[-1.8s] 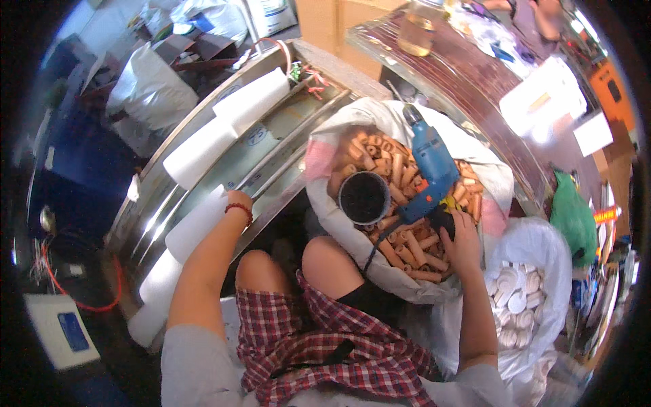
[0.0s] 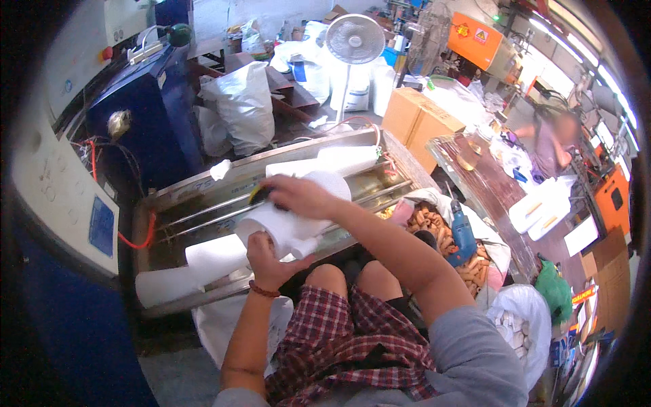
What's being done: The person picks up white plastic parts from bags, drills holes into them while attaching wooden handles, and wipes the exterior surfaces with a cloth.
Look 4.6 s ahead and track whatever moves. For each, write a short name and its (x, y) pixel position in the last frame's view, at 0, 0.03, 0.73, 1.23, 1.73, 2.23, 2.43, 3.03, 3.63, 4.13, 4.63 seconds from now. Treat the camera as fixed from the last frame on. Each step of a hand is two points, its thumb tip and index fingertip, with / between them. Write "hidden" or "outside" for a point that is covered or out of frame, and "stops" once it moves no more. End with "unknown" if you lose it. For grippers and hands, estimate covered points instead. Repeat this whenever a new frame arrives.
white plastic pitcher: (295, 214) (301, 216) (357, 208) (359, 229) (359, 269) (356, 270) (361, 273) (326, 293) (347, 332) (364, 330) (355, 338)
yellow and black cloth: (263, 193) (260, 206) (332, 196) (405, 209) (402, 240) (405, 243) (400, 253) (411, 306) (469, 286) stops
wooden handle: hidden hidden hidden hidden hidden hidden hidden hidden hidden (378, 301) (345, 310)
left hand: (308, 256)/(271, 238) (310, 256)/(274, 240) (307, 228)/(288, 218) (297, 243)/(312, 231) (299, 265)/(292, 245) (280, 269)/(290, 257) (290, 273)/(291, 260) (263, 296)/(264, 289) (297, 316)/(284, 313) (323, 321)/(311, 306) (322, 322)/(312, 307)
right hand: (274, 199)/(266, 185) (273, 203)/(264, 190) (327, 230)/(327, 208) (389, 243)/(408, 223) (410, 251)/(410, 226) (417, 234)/(411, 216) (408, 244)/(404, 232) (422, 303)/(420, 288) (444, 299)/(448, 291) (385, 310)/(384, 294) (355, 316)/(344, 302)

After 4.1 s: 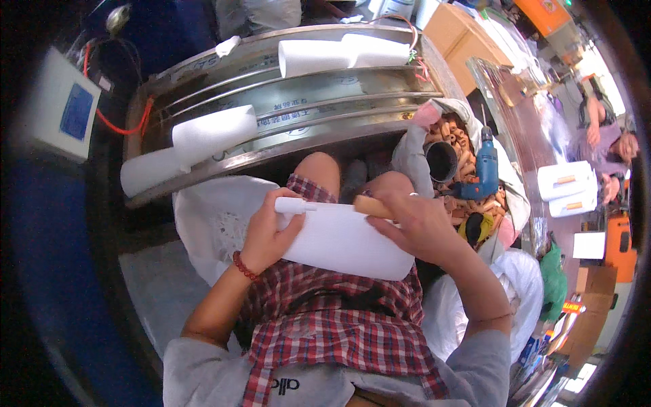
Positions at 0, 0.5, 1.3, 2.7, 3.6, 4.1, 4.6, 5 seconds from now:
white plastic pitcher: (348, 241) (338, 248) (334, 243) (322, 240) (322, 240) (322, 240) (322, 240) (306, 255)
wooden handle: (374, 208) (331, 210) (304, 190) hidden (301, 202) (301, 202) (301, 202) (282, 208)
blue electric drill: (485, 171) (485, 171) (485, 171) (484, 173) (401, 214) stops
left hand: (302, 217)/(292, 196) (301, 218)/(291, 198) (285, 208)/(280, 189) (438, 166)/(439, 163) (289, 159)/(293, 162) (291, 162)/(296, 163) (294, 172)/(296, 170) (278, 210)/(279, 210)
right hand: (380, 221)/(384, 199) (342, 219)/(331, 197) (366, 197)/(370, 171) (486, 182)/(476, 180) (426, 232)/(414, 230) (426, 234)/(414, 231) (427, 233)/(415, 228) (431, 234)/(419, 225)

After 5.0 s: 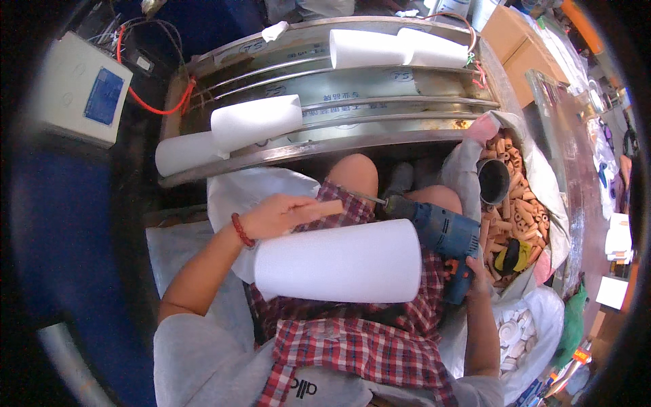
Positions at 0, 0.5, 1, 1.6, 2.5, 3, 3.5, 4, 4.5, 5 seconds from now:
white plastic pitcher: (338, 263) (307, 255) (322, 257) (327, 262) (340, 304) (379, 247) (366, 156) (401, 136) (380, 128) (384, 137)
wooden handle: (320, 210) (301, 198) (324, 199) (328, 202) (317, 252) (324, 197) (294, 178) (361, 185) (362, 191) (361, 202)
blue electric drill: (445, 233) (443, 234) (442, 233) (444, 232) (550, 205) (535, 202) stops
white plastic lid: hidden hidden hidden hidden hidden hidden hidden (541, 305) (465, 158) (475, 176)
left hand: (315, 212)/(317, 211) (297, 198)/(297, 204) (323, 199)/(317, 204) (332, 207)/(325, 206) (343, 272)/(320, 263) (344, 208)/(332, 208) (313, 146)/(311, 156) (365, 167)/(374, 161) (363, 173)/(375, 165) (364, 186)/(362, 163)
right hand: (469, 258)/(459, 245) (469, 258)/(460, 241) (469, 254)/(460, 238) (468, 251)/(454, 245) (550, 224)/(539, 214) (532, 271)/(535, 264) (500, 327)/(514, 328) (528, 307)/(541, 309) (442, 203)/(474, 175) (473, 183)/(489, 165)

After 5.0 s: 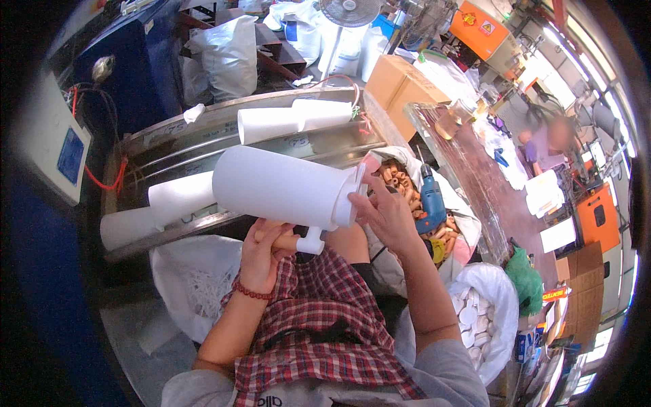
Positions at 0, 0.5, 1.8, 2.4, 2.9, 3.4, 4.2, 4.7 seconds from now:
white plastic pitcher: (285, 188) (271, 188) (498, 174) (504, 209) hidden hidden (524, 199) (524, 199)
wooden handle: (279, 241) (269, 238) (489, 213) hidden hidden hidden hidden hidden
white plastic lid: (355, 195) (338, 203) (536, 187) hidden hidden hidden hidden hidden
white plastic pitcher: hidden hidden hidden hidden (155, 334) (153, 338) (124, 285) (203, 247)
left hand: (277, 225)/(273, 211) (269, 221)/(266, 211) (265, 206)/(253, 179) (132, 327)/(122, 324) (185, 325)/(178, 313) (175, 338)/(174, 332) (149, 305)/(143, 302) (134, 255)/(142, 255)
right hand: (353, 199)/(364, 185) (350, 225)/(341, 212) (507, 203)/(496, 206) (513, 202)/(510, 203) (459, 200)/(460, 182) (430, 198)/(427, 178) (331, 245)/(320, 225) (277, 273)/(271, 242)

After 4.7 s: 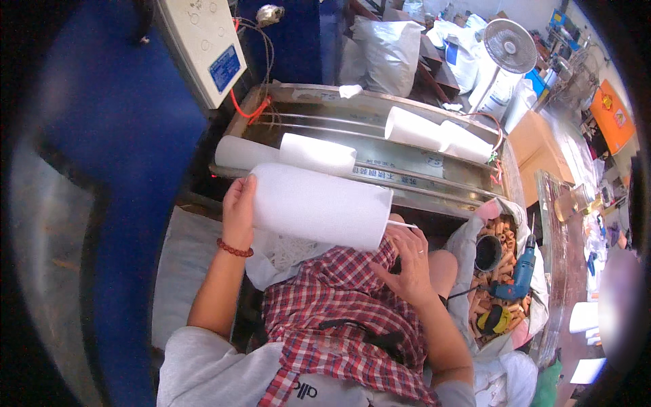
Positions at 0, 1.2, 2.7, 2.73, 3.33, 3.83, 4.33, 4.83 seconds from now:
yellow and black cloth: (494, 322) (494, 322) (494, 322) (494, 322) (494, 322) (496, 317) (493, 323) (514, 335)
white plastic pitcher: (319, 207) (298, 236) (433, 212) (433, 211) (425, 208) (438, 172) (445, 182) (445, 182)
white plastic pitcher: (317, 155) (317, 155) (317, 155) (317, 155) (317, 155) (317, 155) (320, 153) (334, 139)
left hand: (253, 178)/(260, 183) (265, 223)/(277, 227) (304, 160)/(337, 151) (304, 161)/(336, 151) (385, 154)/(393, 163) (412, 152)/(414, 156) (354, 179)/(352, 177) (349, 139)/(345, 122)
right hand: (376, 263)/(390, 233) (310, 262)/(298, 220) (473, 254)/(463, 231) (474, 254)/(463, 231) (464, 239)/(471, 222) (497, 314)/(511, 309) (488, 324)/(500, 319) (518, 341)/(521, 331)

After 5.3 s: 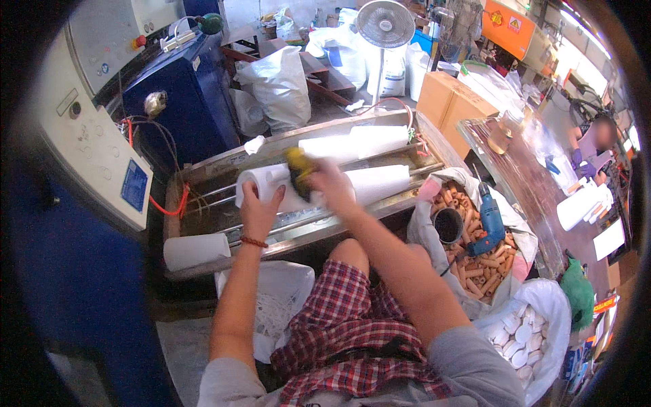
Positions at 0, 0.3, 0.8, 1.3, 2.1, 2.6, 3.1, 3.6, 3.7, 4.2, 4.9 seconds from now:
yellow and black cloth: (300, 171) (279, 181) (286, 170) (270, 198) (337, 208) (278, 240) (503, 261) hidden hidden hidden hidden
white plastic pitcher: (280, 188) (272, 194) (273, 210) (260, 211) (274, 197) (320, 180) (330, 243) (351, 293) (358, 294) (371, 305) (347, 306)
wooden handle: hidden hidden hidden hidden hidden hidden hidden (465, 232) (464, 231) (450, 229) (351, 273)
left hand: (275, 188)/(258, 183) (227, 204)/(240, 195) (248, 220)/(240, 215) (205, 239)/(225, 225) (219, 233)/(245, 214) (246, 223)/(269, 208) (255, 249)/(262, 241) (295, 278)/(283, 264) (301, 278)/(286, 258) (325, 279)/(319, 264) (346, 298)/(325, 264)
right hand: (322, 180)/(319, 168) (276, 199)/(274, 183) (285, 179)/(290, 167) (297, 221)/(296, 217) (340, 214)/(341, 200) (283, 236)/(284, 221) (502, 266)/(508, 257) (465, 236)/(470, 236) (462, 230)/(468, 234) (442, 236)/(442, 221) (356, 282)/(352, 266)

